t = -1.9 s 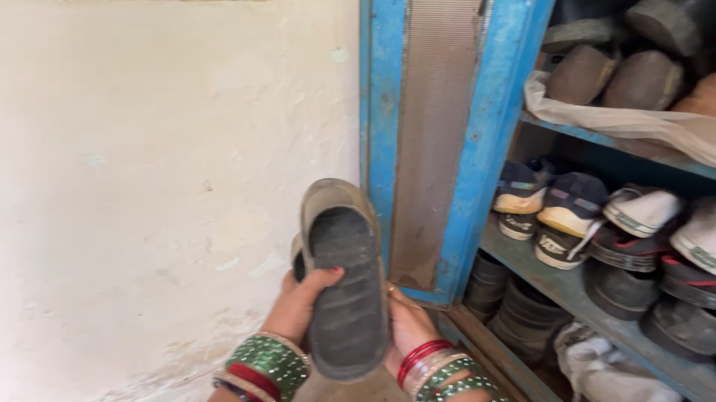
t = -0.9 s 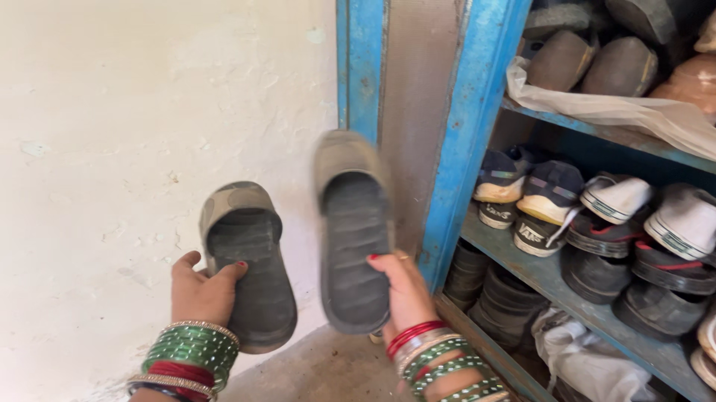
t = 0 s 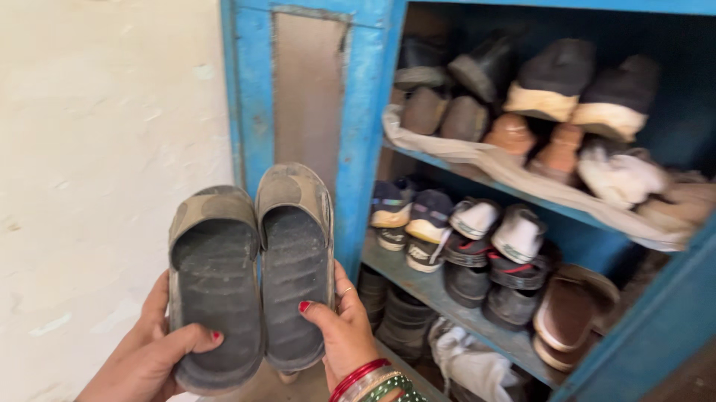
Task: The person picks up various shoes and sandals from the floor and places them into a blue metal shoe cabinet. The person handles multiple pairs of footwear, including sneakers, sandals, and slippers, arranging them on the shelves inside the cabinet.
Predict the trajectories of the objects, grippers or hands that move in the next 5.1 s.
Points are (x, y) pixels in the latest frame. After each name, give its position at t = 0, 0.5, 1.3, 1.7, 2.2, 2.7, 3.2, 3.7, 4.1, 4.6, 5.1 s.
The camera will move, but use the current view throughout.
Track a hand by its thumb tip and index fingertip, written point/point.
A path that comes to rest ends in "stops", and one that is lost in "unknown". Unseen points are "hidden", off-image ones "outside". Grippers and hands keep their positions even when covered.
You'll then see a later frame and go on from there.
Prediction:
black slide with olive strap: (295, 268) (429, 264) (586, 304) (599, 304) (603, 297) (603, 300) (567, 295) (574, 299) (591, 282) (605, 281) (617, 285)
black slide with olive strap: (216, 288) (337, 250) (502, 280) (502, 272) (532, 263) (536, 265) (493, 260) (508, 266) (540, 260) (561, 267) (574, 270)
left hand: (214, 330)/(191, 269) (317, 313)/(283, 255) (466, 320)/(448, 267) (464, 298)/(438, 259) (502, 296)/(470, 249) (500, 298)/(480, 255) (448, 296)/(438, 257) (471, 298)/(461, 259) (506, 292)/(490, 247) (538, 304)/(521, 256) (551, 300)/(526, 259)
right hand: (307, 307)/(323, 256) (407, 316)/(445, 274) (530, 334)/(567, 301) (546, 339)/(585, 306) (563, 325)/(598, 303) (560, 325)/(594, 315) (522, 326)/(555, 316) (537, 328)/(570, 319) (538, 304)/(605, 313) (552, 305)/(608, 297) (555, 312)/(605, 306)

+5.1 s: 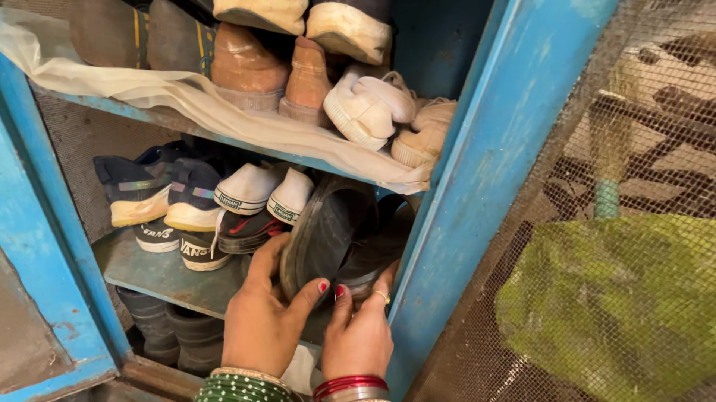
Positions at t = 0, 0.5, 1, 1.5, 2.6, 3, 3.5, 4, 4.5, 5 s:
black slide with olive strap: (380, 248) (395, 247) (395, 238) (395, 238) (395, 238) (395, 238) (395, 238) hidden hidden hidden
black slide with olive strap: (324, 240) (338, 247) (346, 238) (353, 232) (347, 225) (347, 225) (347, 225) (347, 225) hidden hidden
left hand: (324, 283)/(288, 233) (331, 288)/(306, 236) (342, 276)/(319, 220) (350, 275)/(332, 225) (307, 294)/(301, 245) (156, 369)/(161, 319) outside outside outside outside
right hand: (344, 292)/(400, 265) (331, 324)/(377, 286) (335, 317)/(369, 270) (349, 318)/(373, 262) (333, 322)/(362, 259) (259, 346)/(296, 266) outside/(85, 349) outside/(37, 379) outside/(79, 391) outside/(114, 392)

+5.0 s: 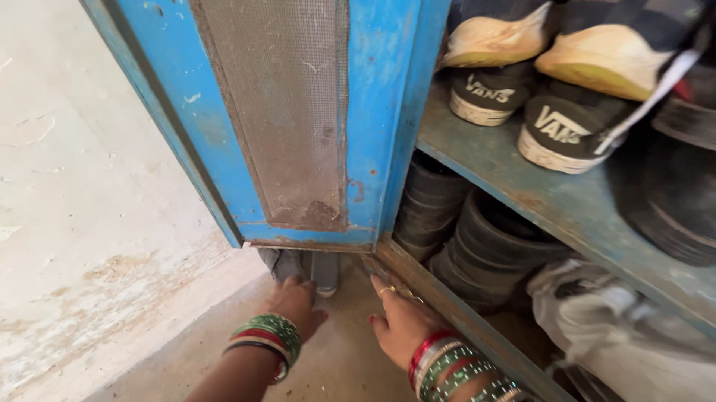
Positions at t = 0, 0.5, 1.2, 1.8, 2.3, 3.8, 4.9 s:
gray sandal with fabric bow: (285, 264) (285, 264) (287, 265) (288, 268) (283, 269) (285, 278) (283, 296)
gray sandal with fabric bow: (324, 267) (324, 267) (324, 267) (326, 262) (319, 263) (330, 277) (329, 291)
left hand: (325, 315)/(311, 290) (335, 316)/(323, 266) (320, 318)/(331, 276) (339, 325)/(335, 268) (314, 319)/(332, 286) (344, 321)/(315, 280) (335, 345)/(304, 326)
right hand: (377, 321)/(379, 277) (365, 330)/(362, 289) (373, 335)/(371, 294) (364, 339)/(361, 297) (364, 338)/(361, 298) (364, 348)/(362, 309) (360, 352)/(360, 314)

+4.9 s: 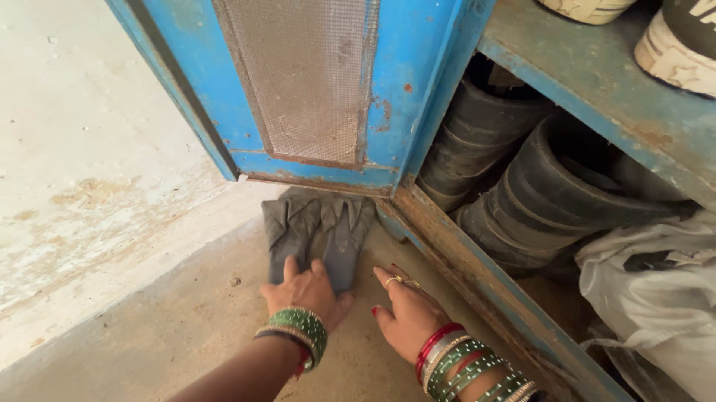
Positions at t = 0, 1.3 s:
gray sandal with fabric bow: (291, 240) (306, 271)
gray sandal with fabric bow: (345, 238) (357, 257)
left hand: (350, 299)/(314, 275) (324, 311)/(280, 290)
right hand: (378, 308)/(379, 266) (338, 308)/(358, 287)

